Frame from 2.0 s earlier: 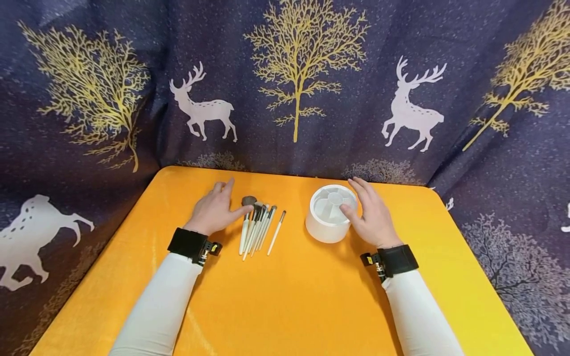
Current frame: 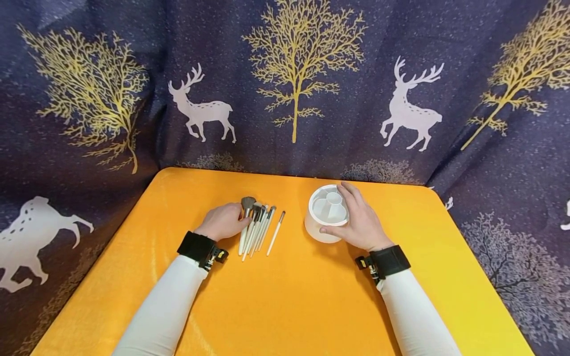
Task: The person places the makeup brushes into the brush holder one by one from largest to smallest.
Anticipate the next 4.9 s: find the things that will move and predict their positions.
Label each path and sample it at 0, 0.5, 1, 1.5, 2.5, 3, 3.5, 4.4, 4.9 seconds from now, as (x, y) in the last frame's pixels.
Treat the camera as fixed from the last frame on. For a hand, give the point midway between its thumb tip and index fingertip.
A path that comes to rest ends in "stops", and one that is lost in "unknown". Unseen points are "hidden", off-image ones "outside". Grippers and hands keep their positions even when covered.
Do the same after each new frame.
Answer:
large fan makeup brush with white handle: (245, 225) (244, 225) (244, 225) (244, 226) (242, 208) (250, 203) (254, 195) (265, 186) (277, 180)
left hand: (242, 222) (242, 223) (242, 224) (242, 225) (242, 204) (249, 200) (251, 195) (262, 186) (274, 181)

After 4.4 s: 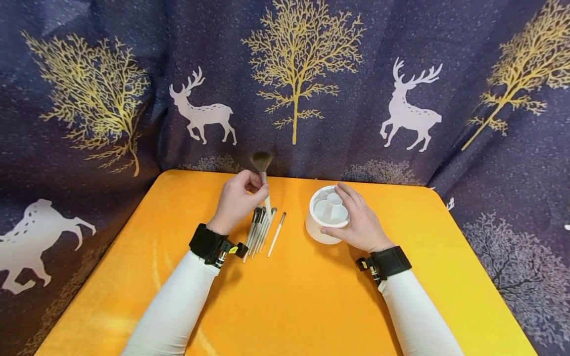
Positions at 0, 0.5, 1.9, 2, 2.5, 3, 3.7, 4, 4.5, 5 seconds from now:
large fan makeup brush with white handle: (265, 187) (277, 182) (299, 178) (299, 178) (300, 179) (302, 180) (304, 182) (307, 183) (316, 189) (316, 189)
left hand: (262, 187) (274, 182) (297, 178) (298, 177) (299, 179) (300, 180) (302, 181) (306, 184) (310, 187) (284, 177)

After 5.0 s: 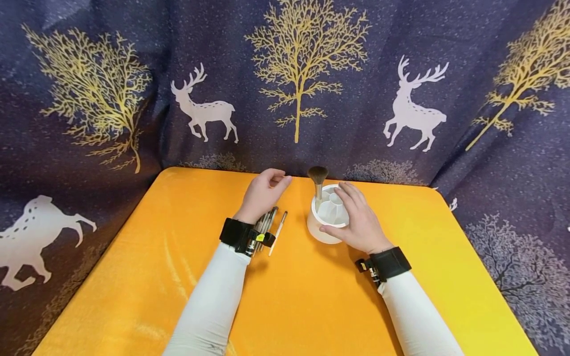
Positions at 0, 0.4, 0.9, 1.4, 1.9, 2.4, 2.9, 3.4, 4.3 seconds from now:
left hand: (286, 176) (268, 180) (258, 194) (255, 209) (252, 216) stops

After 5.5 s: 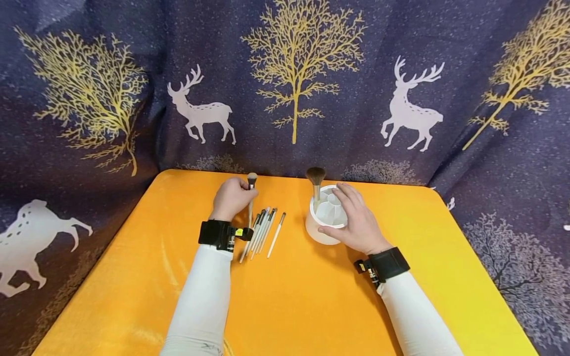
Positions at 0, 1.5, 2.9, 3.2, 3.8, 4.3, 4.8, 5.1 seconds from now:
medium round-headed makeup brush with white handle: (250, 201) (266, 184) (292, 179) (295, 181) (303, 182) (305, 186) (308, 188) (314, 199)
left hand: (249, 194) (262, 177) (288, 175) (290, 176) (296, 178) (300, 181) (303, 184) (308, 182)

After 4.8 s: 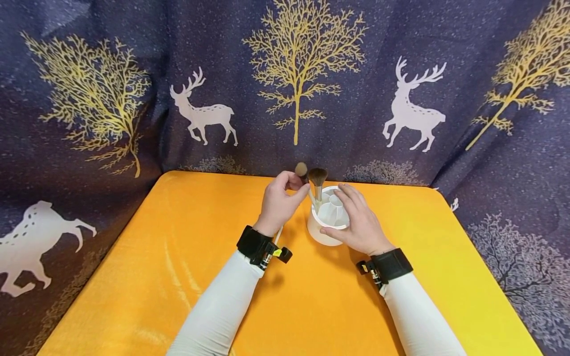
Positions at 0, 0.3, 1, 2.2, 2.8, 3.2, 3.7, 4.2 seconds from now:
left hand: (304, 185) (309, 182) (290, 176) (276, 182) (271, 187) (267, 194) (263, 206) (255, 215)

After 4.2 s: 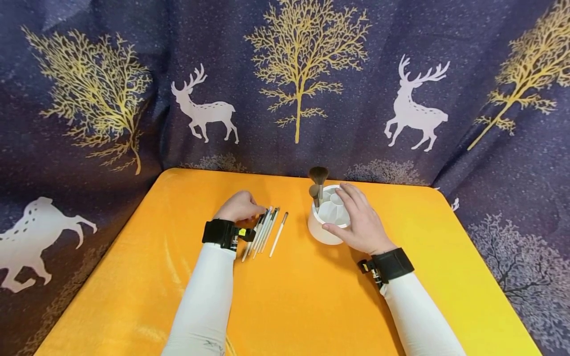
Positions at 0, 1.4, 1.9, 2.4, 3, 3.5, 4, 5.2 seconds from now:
left hand: (256, 213) (260, 224) stops

